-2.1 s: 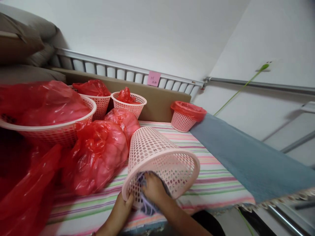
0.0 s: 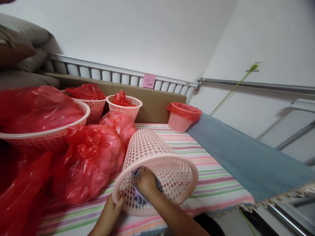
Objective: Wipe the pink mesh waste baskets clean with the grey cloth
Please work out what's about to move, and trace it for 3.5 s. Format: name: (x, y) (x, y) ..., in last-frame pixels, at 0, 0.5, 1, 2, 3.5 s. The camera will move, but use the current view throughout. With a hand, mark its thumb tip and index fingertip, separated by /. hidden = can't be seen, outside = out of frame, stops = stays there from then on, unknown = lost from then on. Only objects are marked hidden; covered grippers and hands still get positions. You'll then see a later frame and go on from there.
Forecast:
grey cloth: (145, 187) (149, 198) (154, 210) hidden (147, 189)
left hand: (125, 193)/(128, 190) (131, 194)/(133, 193) (133, 196)/(133, 190) (131, 192)/(128, 181) (135, 196)/(132, 184)

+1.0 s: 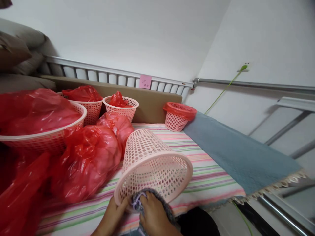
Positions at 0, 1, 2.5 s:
grey cloth: (150, 205) hidden (144, 186)
left hand: (129, 192)/(130, 187) (128, 189)/(125, 179) (131, 193)/(130, 182)

